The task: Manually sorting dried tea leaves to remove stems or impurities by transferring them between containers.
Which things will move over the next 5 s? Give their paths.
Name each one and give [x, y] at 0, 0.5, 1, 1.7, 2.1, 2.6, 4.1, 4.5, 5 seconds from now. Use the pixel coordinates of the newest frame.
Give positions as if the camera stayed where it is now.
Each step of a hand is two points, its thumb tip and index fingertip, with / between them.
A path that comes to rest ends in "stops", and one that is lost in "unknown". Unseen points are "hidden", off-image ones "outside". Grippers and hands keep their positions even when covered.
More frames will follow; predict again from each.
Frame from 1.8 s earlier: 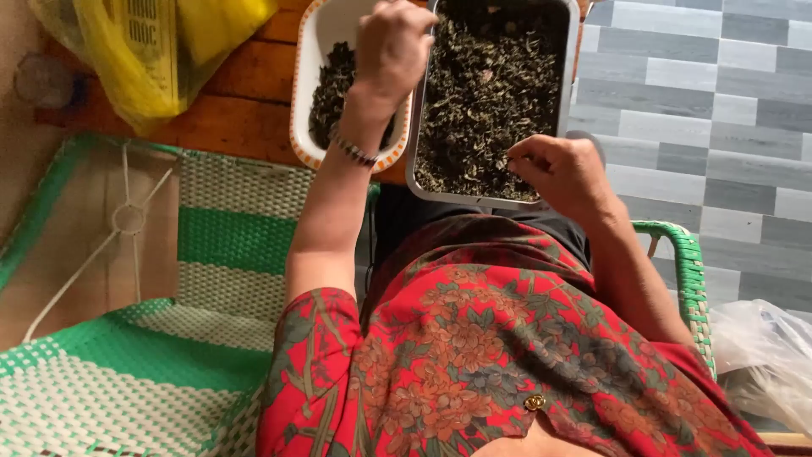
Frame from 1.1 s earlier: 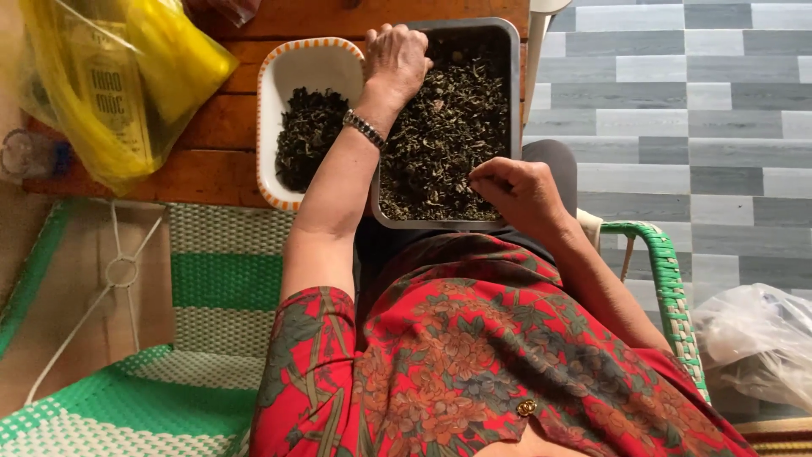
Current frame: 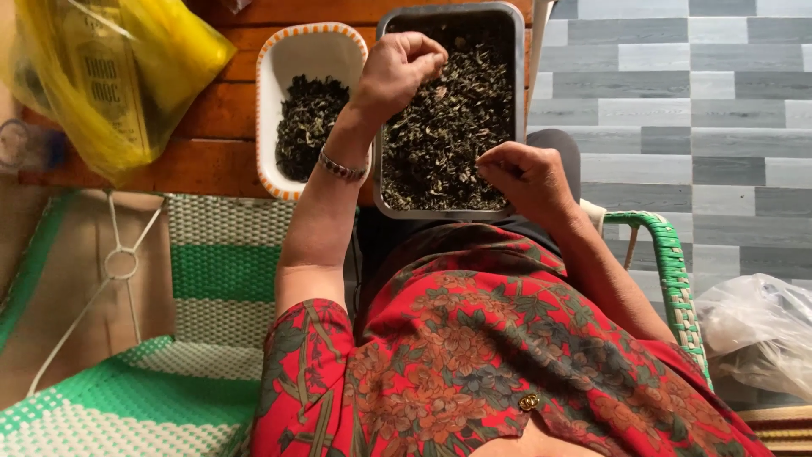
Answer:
left hand: [445, 57]/[450, 61] [405, 26]/[423, 35] [465, 46]/[470, 48] [474, 57]/[468, 59] [469, 35]/[468, 43] [426, 39]/[433, 24] [468, 89]/[467, 83] [452, 85]/[453, 90] [443, 110]/[442, 117]

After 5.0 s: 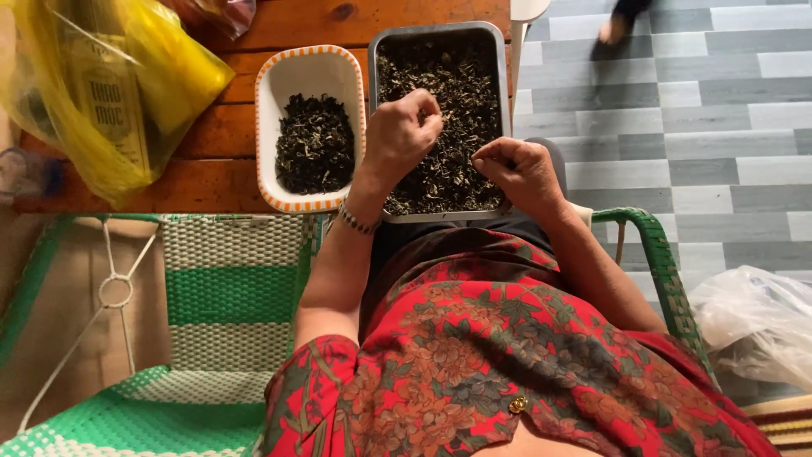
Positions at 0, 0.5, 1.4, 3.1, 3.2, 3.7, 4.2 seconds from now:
left hand: [432, 117]/[432, 123] [437, 131]/[432, 137] [406, 124]/[404, 131] [389, 117]/[392, 104] [392, 118]/[395, 104] [416, 128]/[414, 104] [415, 125]/[420, 113]
right hand: [475, 162]/[475, 163] [458, 156]/[459, 155] [457, 120]/[454, 121] [480, 71]/[503, 71] [468, 78]/[499, 78] [428, 105]/[441, 112] [419, 124]/[427, 128]

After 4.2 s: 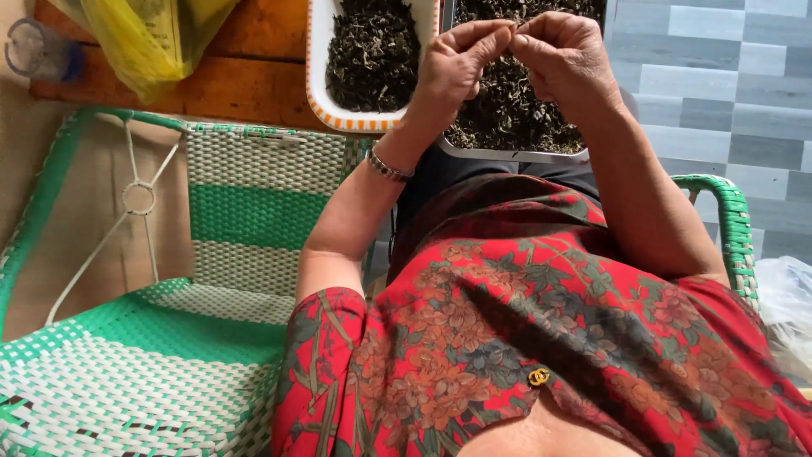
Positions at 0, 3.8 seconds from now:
left hand: [505, 39]/[511, 26] [452, 69]/[458, 58]
right hand: [510, 38]/[517, 46] [564, 103]/[563, 96]

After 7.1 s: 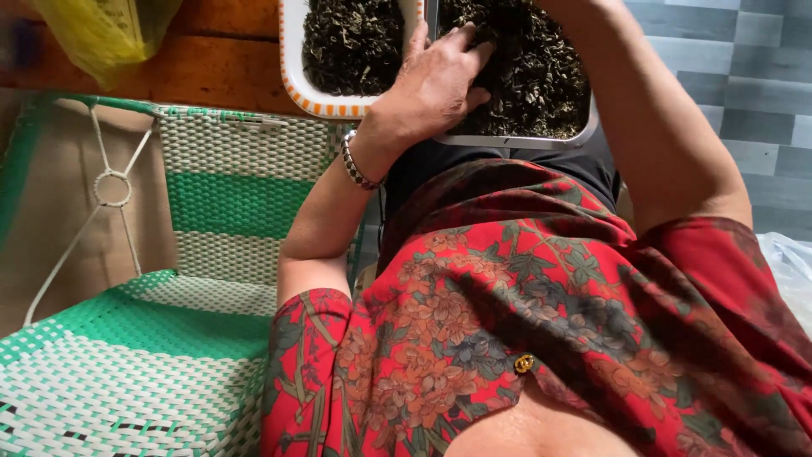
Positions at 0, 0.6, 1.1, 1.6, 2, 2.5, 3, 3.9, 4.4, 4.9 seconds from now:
left hand: [487, 96]/[495, 43] [486, 96]/[490, 51] [465, 70]/[455, 68] [483, 92]/[474, 81] [486, 93]/[477, 74] [485, 86]/[473, 71] [511, 71]/[516, 37] [510, 86]/[515, 55] [495, 73]/[498, 43] [503, 73]/[504, 47]

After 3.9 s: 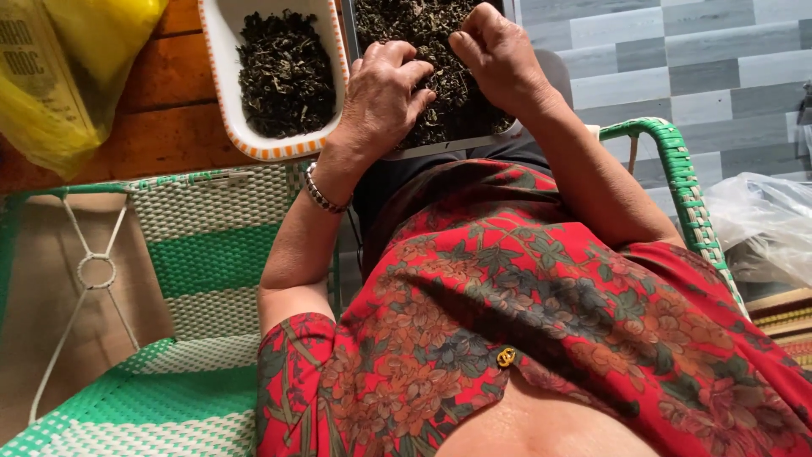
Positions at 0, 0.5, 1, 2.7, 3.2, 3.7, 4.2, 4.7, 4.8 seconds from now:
left hand: [433, 95]/[430, 67] [418, 87]/[412, 60] [423, 86]/[417, 63] [473, 116]/[440, 49] [480, 117]/[456, 65] [399, 73]/[389, 69] [436, 109]/[436, 89] [422, 97]/[415, 93] [419, 94]/[414, 91]
right hand: [455, 38]/[472, 44] [474, 26]/[481, 39] [474, 54]/[477, 56] unknown

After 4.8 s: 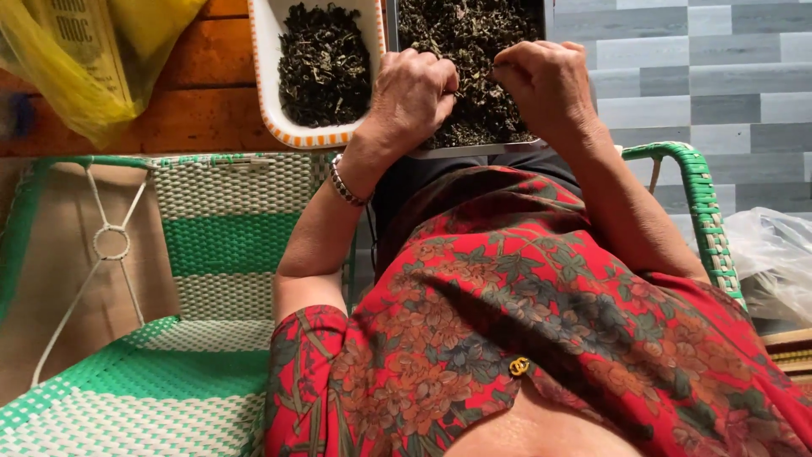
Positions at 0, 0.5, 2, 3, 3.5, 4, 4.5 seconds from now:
grey rectangular tray of tea leaves: [468, 56] [468, 56] [478, 39] [471, 55] [469, 63] stops
left hand: [451, 97]/[447, 93] [448, 96]/[444, 98] [303, 49]/[286, 21] [435, 85]/[422, 69] [458, 82]/[460, 68] [486, 84]/[477, 46] [456, 82]/[455, 71]
right hand: [494, 72]/[497, 67] [503, 76]/[513, 77] [553, 76]/[555, 52] [545, 71]/[531, 55] [538, 80]/[526, 65] [539, 85]/[543, 56] [539, 74]/[548, 47]

